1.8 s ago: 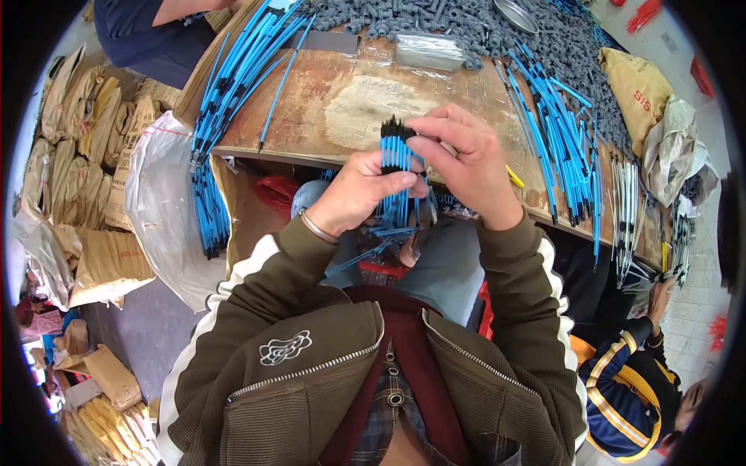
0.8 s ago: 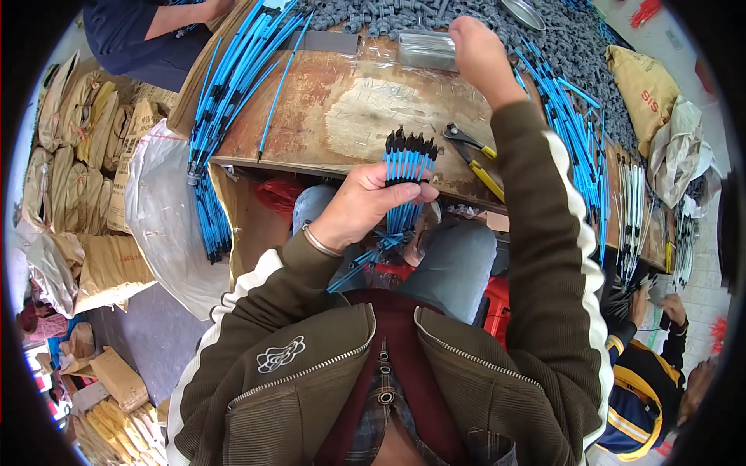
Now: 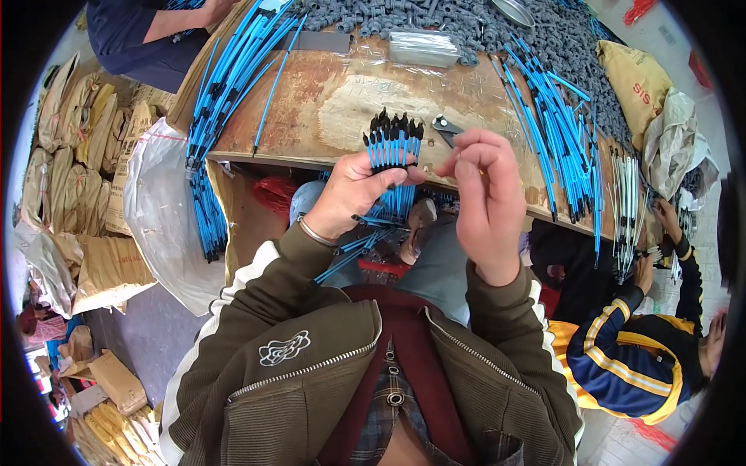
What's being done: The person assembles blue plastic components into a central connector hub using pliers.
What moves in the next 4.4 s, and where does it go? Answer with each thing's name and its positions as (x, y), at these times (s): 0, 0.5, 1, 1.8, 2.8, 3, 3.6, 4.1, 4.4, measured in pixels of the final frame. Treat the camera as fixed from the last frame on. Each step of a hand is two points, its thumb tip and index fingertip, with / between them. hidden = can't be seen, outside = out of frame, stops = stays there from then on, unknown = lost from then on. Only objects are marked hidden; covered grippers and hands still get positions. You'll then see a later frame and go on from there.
thin metal wire: hidden (429, 132) (432, 133) (433, 131) (424, 124) (425, 123) (422, 122) stops
right hand: (456, 169)/(455, 164) (474, 170)/(457, 138) (476, 172)/(459, 140) (475, 163)/(460, 135) (469, 155)/(450, 127) (473, 152)/(450, 124) (464, 142)/(446, 122) stops

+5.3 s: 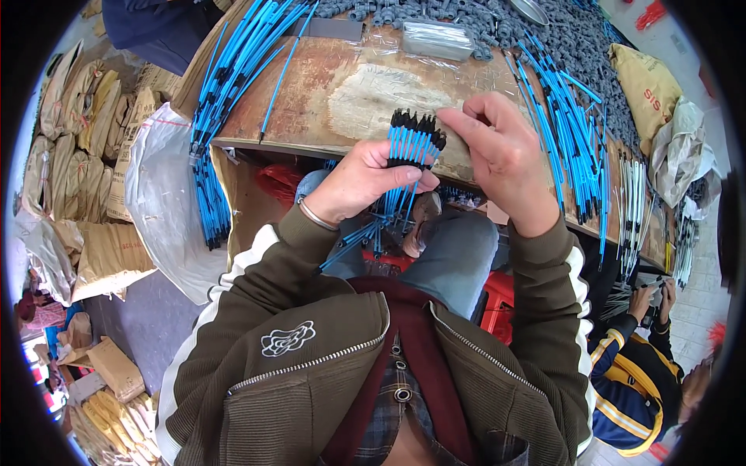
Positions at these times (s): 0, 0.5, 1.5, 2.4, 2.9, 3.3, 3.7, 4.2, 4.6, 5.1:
thin metal wire: (424, 116) (418, 118) (399, 160) (409, 152) (404, 149) (406, 149) (410, 152) (407, 156) (405, 155) (401, 153)
thin metal wire: hidden hidden hidden (455, 139) (454, 138) (452, 134) (449, 130) (447, 125) (441, 133) (434, 120)
left hand: (417, 171)/(431, 160) (418, 174)/(432, 162) (403, 186)/(416, 177) (410, 179)/(426, 170) stops
right hand: (471, 132)/(448, 113) (463, 134)/(442, 114) (442, 30)/(440, 26) (482, 163)/(477, 145) (483, 164)/(479, 145) (484, 169)/(476, 144) (482, 169)/(481, 144) (474, 159)/(473, 139) (471, 149)/(461, 132) (455, 146)/(447, 127)

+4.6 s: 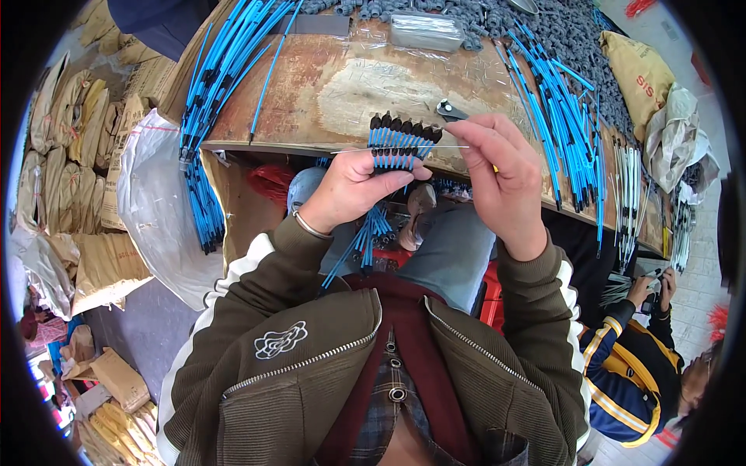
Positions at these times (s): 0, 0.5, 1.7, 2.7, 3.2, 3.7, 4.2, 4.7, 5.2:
bundle of blue umbrella ribs with black joints: (394, 164) (393, 162) (385, 170) (364, 179) (357, 172) stops
thin metal wire: (397, 149) (394, 146) (379, 153) hidden hidden (343, 152) (348, 160) stops
thin metal wire: (435, 125) (427, 112) (393, 128) (360, 145) (357, 138) (354, 140) (348, 139) stops
right hand: (466, 140)/(455, 124) (449, 138)/(440, 119) (422, 153)/(402, 124) (388, 160)/(364, 139) (391, 153)/(367, 130) (390, 150)/(368, 130) (386, 153)/(365, 129) (394, 159)/(370, 129) (391, 158)/(369, 134)

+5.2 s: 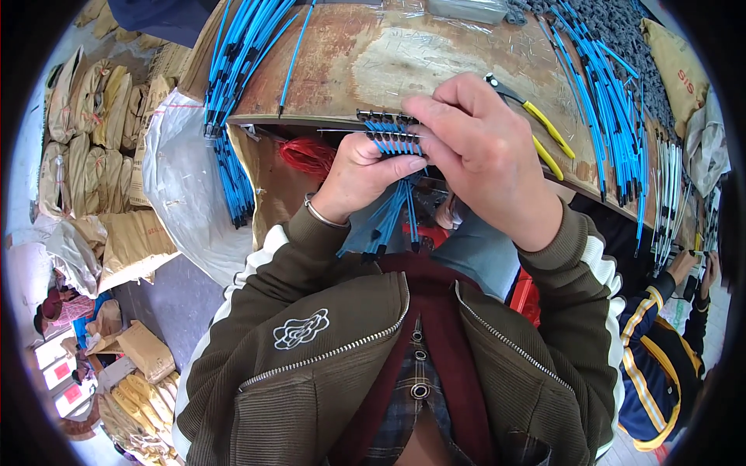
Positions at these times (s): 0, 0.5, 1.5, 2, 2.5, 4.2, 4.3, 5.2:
bundle of blue umbrella ribs with black joints: (396, 151) (395, 150) (424, 128) (434, 109) (440, 85) (437, 186) stops
thin metal wire: (385, 134) (383, 136) (418, 109) hidden hidden (426, 273) (427, 275) (417, 270)
thin metal wire: (388, 115) (390, 116) (408, 92) (438, 70) hidden (455, 220) (457, 222) (447, 217)
left hand: (419, 163)/(426, 144) (418, 164)/(425, 142) (437, 143)/(449, 131) (452, 128)/(465, 107) (451, 37)/(459, 17) (430, 224)/(440, 211) (432, 223)/(443, 210) (433, 224)/(444, 204)
right hand: (436, 134)/(412, 106) (433, 133)/(416, 111) (509, 103)/(519, 77) (493, 85)/(485, 82) (596, 113)/(591, 99) (516, 87)/(510, 76) (521, 102)/(514, 91) (507, 126)/(498, 114)

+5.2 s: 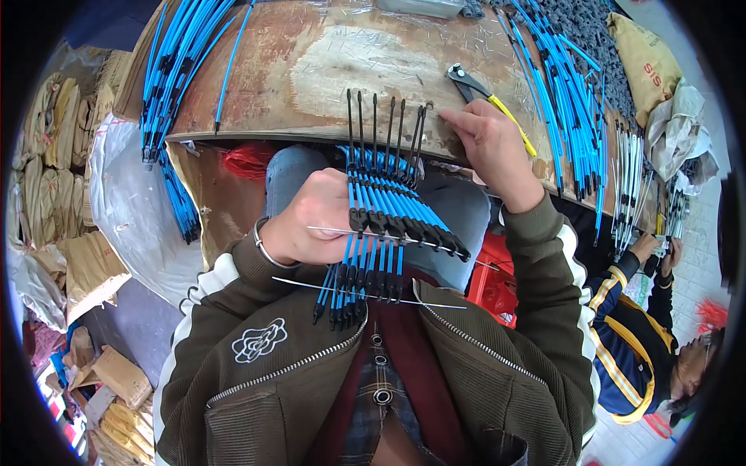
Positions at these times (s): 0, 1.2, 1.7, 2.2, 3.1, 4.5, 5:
bundle of blue umbrella ribs with black joints: (382, 210) (369, 197) (367, 193) stops
thin metal wire: (369, 296) (351, 256) (345, 249) (342, 239) (344, 238) (355, 234) (356, 233)
thin metal wire: (396, 239) (390, 203) (385, 196) (379, 186) (382, 188) (389, 185) (390, 185)
thin metal wire: (436, 111) (419, 93) (410, 89) (408, 87) hidden (425, 87) (420, 83)
left hand: (382, 246)/(392, 225) (379, 240)/(395, 220) (374, 235)/(391, 214) (370, 227)/(381, 205) (367, 223)/(382, 200) (378, 221)/(391, 205) (380, 224)/(394, 209)
right hand: (459, 126)/(448, 114) (432, 98)/(429, 91) (426, 94)/(421, 87) (424, 91)/(419, 83) (422, 95)/(400, 82) (452, 106)/(432, 100) (444, 104)/(422, 97)

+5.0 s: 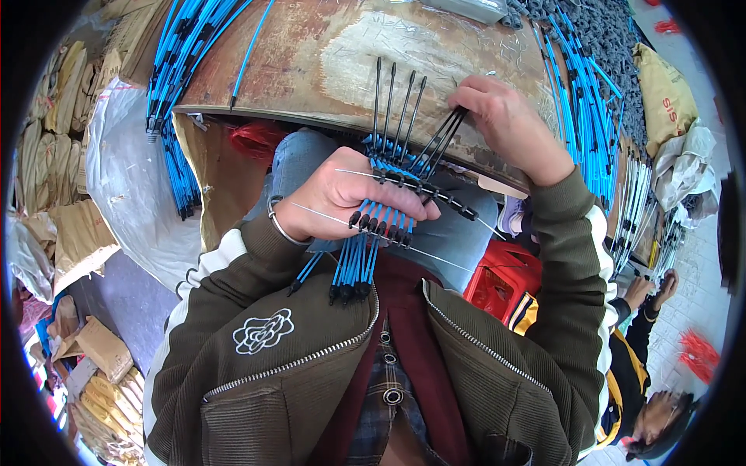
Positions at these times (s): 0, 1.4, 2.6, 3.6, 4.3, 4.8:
left hand: (407, 228)/(424, 216) (403, 233)/(422, 214) (397, 224)/(415, 207) (399, 225)/(417, 210) (405, 223)/(422, 208) (401, 220)/(418, 202)
right hand: (475, 110)/(455, 100) (468, 106)/(451, 98) (453, 101)/(433, 90) (473, 108)/(449, 95) (465, 102)/(442, 88) (451, 100)/(422, 85)

